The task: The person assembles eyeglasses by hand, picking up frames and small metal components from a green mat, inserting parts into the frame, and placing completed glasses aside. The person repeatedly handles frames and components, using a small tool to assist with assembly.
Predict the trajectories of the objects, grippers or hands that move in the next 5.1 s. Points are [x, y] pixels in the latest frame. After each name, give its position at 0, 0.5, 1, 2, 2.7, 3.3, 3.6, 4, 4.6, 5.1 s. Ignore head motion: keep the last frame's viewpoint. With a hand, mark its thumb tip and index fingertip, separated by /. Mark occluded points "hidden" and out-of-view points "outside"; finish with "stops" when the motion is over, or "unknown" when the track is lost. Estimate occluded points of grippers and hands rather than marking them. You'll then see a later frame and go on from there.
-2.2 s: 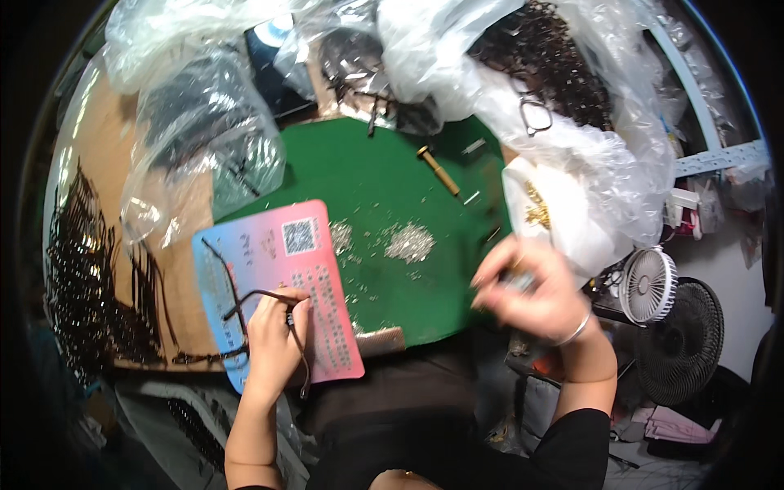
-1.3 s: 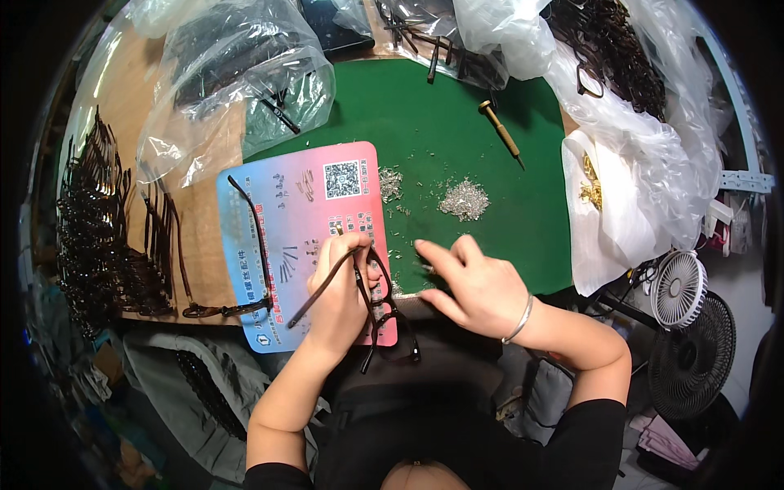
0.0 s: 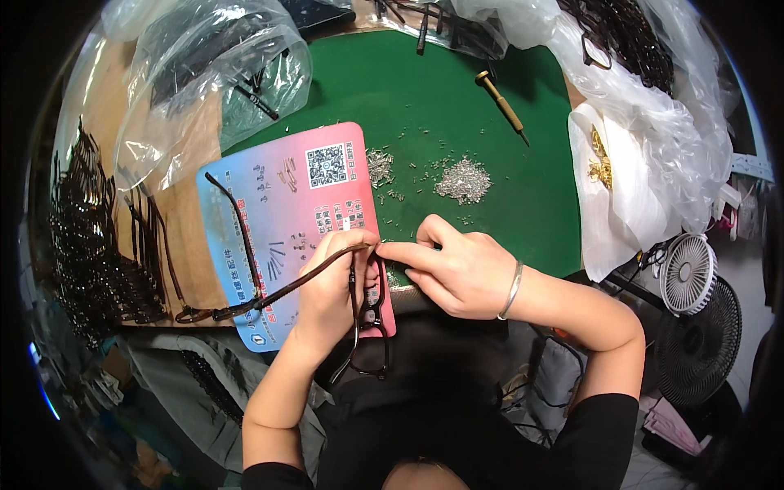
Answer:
small brass screwdriver with blue-grey grip: [440, 245] [424, 246] [417, 239] [459, 245] [450, 273] [435, 282] [429, 282] [420, 281] [541, 180] [592, 132]
dark brown eyeglass frame: [376, 316] [378, 313] [377, 311] [356, 240] [353, 226] [352, 230] [355, 227] [355, 228] [388, 371] [253, 285]
dark eyeglass temple arm: [354, 331] [358, 327] [366, 325] [376, 395] [349, 356] [348, 363] [353, 368] [351, 352] [311, 242] [226, 206]
left hand: [365, 245]/[371, 236] [362, 241]/[366, 236] [361, 243]/[366, 234] [385, 317]/[387, 310] [386, 298]/[381, 291] [374, 296]/[376, 295] [374, 296]/[376, 295] [381, 297]/[372, 299] [410, 365]/[370, 316] [265, 280]/[247, 271]
right hand: [420, 276]/[391, 250] [422, 267]/[394, 241] [418, 257]/[386, 230] [450, 263]/[426, 231] [432, 299]/[407, 274] [431, 306]/[401, 291] [432, 301]/[399, 281] [428, 301]/[398, 279] [589, 154]/[595, 144] [598, 147]/[605, 144]

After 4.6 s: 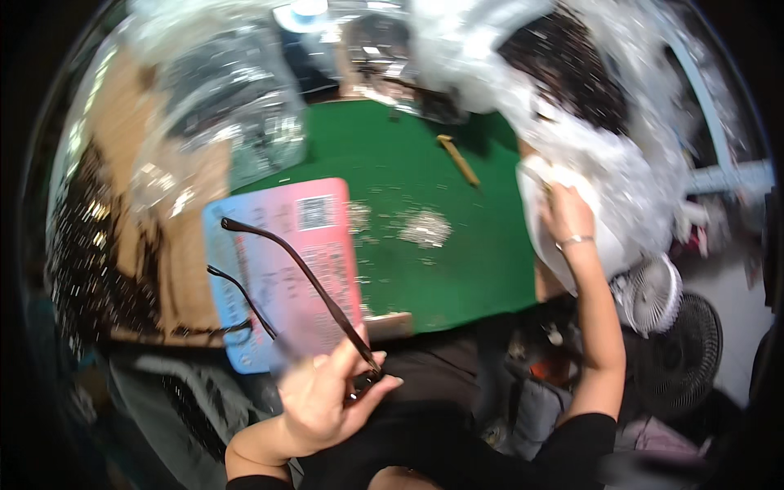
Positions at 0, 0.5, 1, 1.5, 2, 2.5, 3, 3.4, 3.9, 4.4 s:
small brass screwdriver with blue-grey grip: [502, 230] [553, 185] [562, 203] [565, 238] [436, 301] [421, 321] [418, 281] [416, 285] [398, 300] [377, 316]
dark brown eyeglass frame: [364, 380] [248, 309] [231, 319] stops
dark eyeglass temple arm: [306, 272] [230, 239] [234, 243] stops
dark eyeglass temple arm: hidden hidden hidden hidden [399, 344] [368, 327] [341, 310] [345, 312] [352, 306] [357, 305]
left hand: [383, 377]/[352, 327] [260, 305]/[246, 295] [268, 163]/[274, 154] [329, 317]/[341, 287] [394, 347]/[405, 328] [397, 358]/[411, 337] [347, 310]/[349, 290] [354, 312]/[354, 293] stops
right hand: [547, 204]/[552, 195] [558, 197]/[565, 194] [551, 206]/[558, 210] [532, 252]/[532, 250] [417, 330]/[421, 328] [400, 351]/[412, 321] [410, 300]/[391, 267] [409, 300]/[389, 267] [402, 310]/[384, 280] [390, 330]/[376, 308]

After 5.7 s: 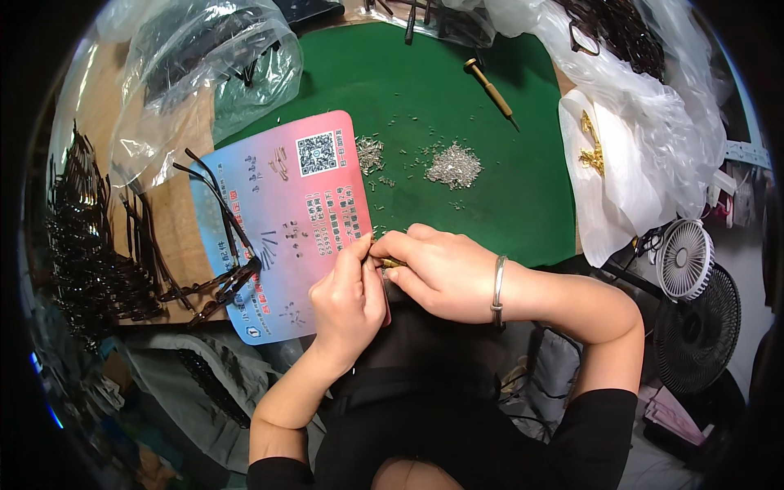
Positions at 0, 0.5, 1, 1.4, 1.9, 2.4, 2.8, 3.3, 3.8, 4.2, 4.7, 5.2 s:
small brass screwdriver with blue-grey grip: [390, 262] [459, 242] [460, 238] [585, 159] [586, 191] [480, 267] [468, 264] [492, 233] [496, 225] [460, 243] [406, 268] [399, 267]
dark eyeglass temple arm: [369, 257] [380, 243] [349, 234] [305, 221] [341, 319] [382, 315] [387, 318] [374, 301] [363, 286] [362, 276] [374, 284] [374, 282]
dark eyeglass temple arm: hidden hidden [385, 16] [389, 154] [369, 290] [420, 304] [425, 313] [391, 261] [383, 255] [378, 251] stops
left hand: [366, 258]/[368, 236] [389, 245]/[395, 221] [401, 38]/[383, 17] [393, 248]/[372, 181] [378, 300]/[385, 270] [418, 312]/[439, 289] [425, 319]/[445, 306] [380, 283]/[393, 251] [376, 274]/[385, 242] [373, 270]/[381, 240] [376, 273]/[378, 233] [373, 271]/[378, 231]
right hand: [392, 275]/[379, 257] [453, 260]/[446, 226] [453, 254]/[449, 227] [579, 172]/[583, 168] [569, 202]/[563, 185] [445, 291]/[447, 280] [443, 312]/[435, 295] [486, 258]/[481, 216] [479, 242]/[464, 207] [460, 262]/[443, 231] [412, 286]/[400, 259] [405, 272]/[385, 262]

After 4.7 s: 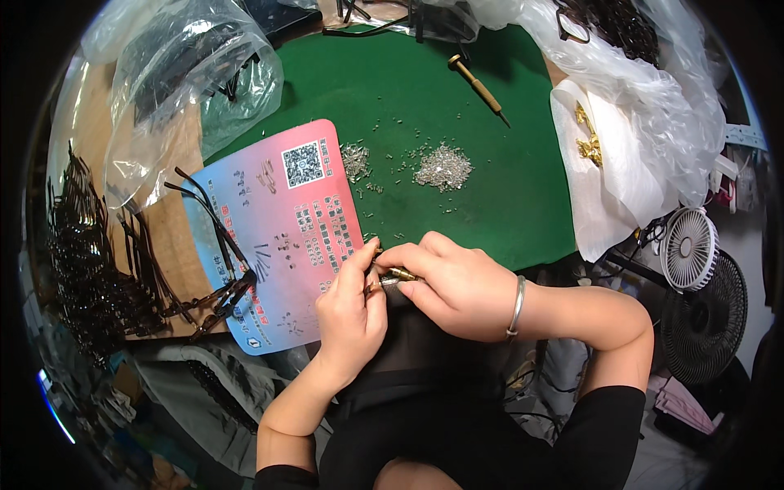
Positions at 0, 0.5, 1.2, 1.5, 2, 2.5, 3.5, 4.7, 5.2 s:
small brass screwdriver with blue-grey grip: [399, 273] [393, 273] [425, 235] [489, 177] [596, 76] [419, 300] [430, 221] hidden hidden
dark brown eyeglass frame: [571, 21] [571, 21] [571, 21] [571, 21] [548, 20] [370, 297] [364, 314] [357, 320] [359, 318]
dark eyeglass temple arm: [369, 290] [369, 288] [323, 228] [305, 308] [290, 234] [264, 251] [307, 301] [266, 267] [276, 264]
dark eyeglass temple arm: [372, 261] [370, 258] [331, 214] [329, 300] [294, 317] [330, 287] [352, 297] [343, 308] [348, 306]
left hand: [370, 278]/[371, 239] [367, 277]/[370, 237] [336, 236]/[338, 209] [306, 268]/[309, 224] [318, 243]/[323, 242] [319, 239]/[317, 233] [337, 263]/[343, 239] [336, 254]/[345, 239] [340, 249]/[343, 237]
right hand: [406, 291]/[393, 264] [398, 277]/[379, 268] [431, 254]/[422, 221] [493, 117]/[507, 119] [566, 90]/[562, 81] [408, 323]/[406, 308] [417, 242]/[395, 213] [396, 272]/[358, 249] [395, 256]/[366, 238]

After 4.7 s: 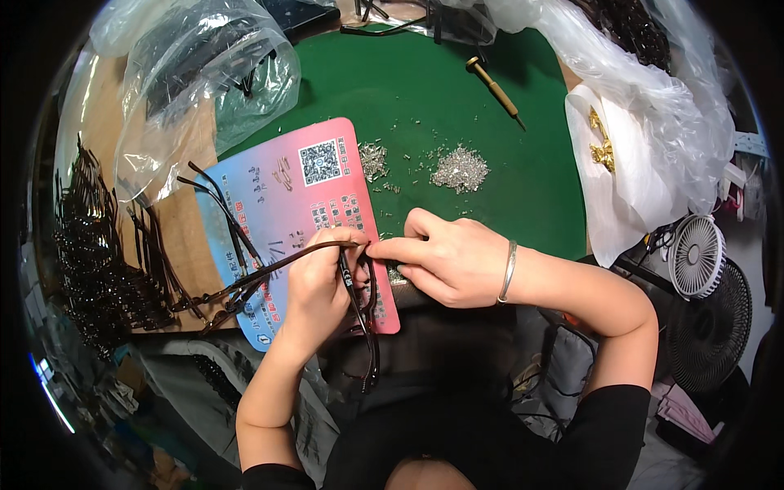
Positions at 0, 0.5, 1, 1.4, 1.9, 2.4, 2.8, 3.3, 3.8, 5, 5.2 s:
small brass screwdriver with blue-grey grip: hidden hidden hidden [450, 240] [459, 245] [447, 243] [433, 256] [415, 272] [398, 276] [481, 235] [452, 244]
dark brown eyeglass frame: [370, 318] [373, 318] [379, 314] [357, 250] [364, 250] [321, 232] [333, 226] [336, 226] [340, 224] [245, 291] [230, 302]
dark eyeglass temple arm: [279, 263] [289, 261] [310, 274] [303, 193] [307, 219] [236, 233] [219, 194] [221, 194] [242, 172] [245, 210] [245, 210]
dark eyeglass temple arm: [356, 306] [362, 304] [367, 299] [298, 282] [376, 381] [351, 351] [334, 358] [337, 364] [343, 361] hidden hidden
left hand: [351, 252]/[360, 238] [355, 247]/[358, 235] [350, 240]/[357, 229] [305, 242]/[310, 205] [390, 328]/[390, 320] [383, 289]/[380, 282] [373, 294]/[366, 291] [368, 292]/[363, 292] [369, 290]/[363, 293] [259, 255]/[243, 221] [228, 97]/[244, 77]
right hand: [410, 272]/[374, 248] [409, 255]/[382, 237] [413, 260]/[400, 237] [460, 265]/[445, 227] [451, 262]/[427, 235] [448, 261]/[415, 233] [420, 296]/[383, 281] [414, 292]/[386, 284] [410, 283]/[388, 275] [472, 258]/[464, 224] [457, 266]/[448, 233]

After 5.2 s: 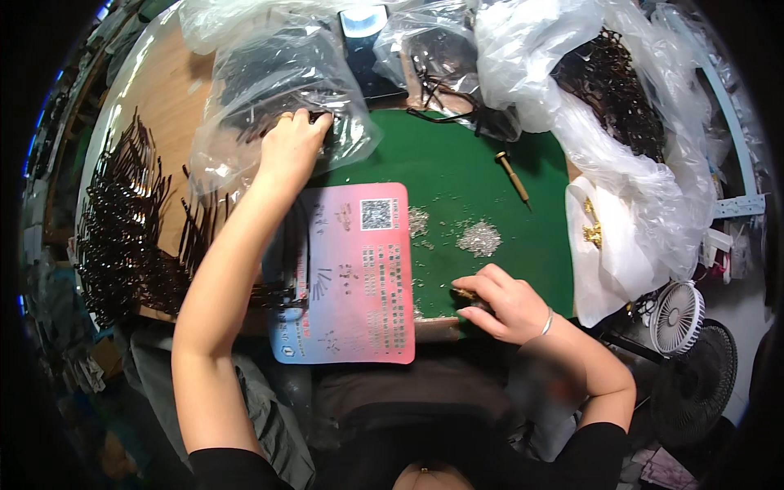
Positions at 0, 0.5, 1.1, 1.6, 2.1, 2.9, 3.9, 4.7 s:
small brass screwdriver with blue-grey grip: [468, 295] [487, 294] [584, 221] [594, 221] [601, 251] [484, 323] [492, 311] [512, 291]
dark eyeglass temple arm: hidden [352, 129] [391, 216] [431, 305] [439, 323] [409, 377] [430, 332] [414, 307]
left hand: [311, 139]/[327, 126] [348, 153]/[338, 134] [404, 307]/[419, 281] [426, 310]/[438, 294] [439, 330]/[450, 311] [453, 352]/[468, 350] [426, 335]/[440, 316] [413, 314]/[417, 297]
right hand: [469, 313]/[466, 286] [480, 310]/[480, 287] [586, 229]/[588, 225] [590, 228]/[594, 230] [574, 259]/[577, 259] [465, 352]/[469, 321] [482, 326]/[485, 296] [499, 305]/[490, 274]

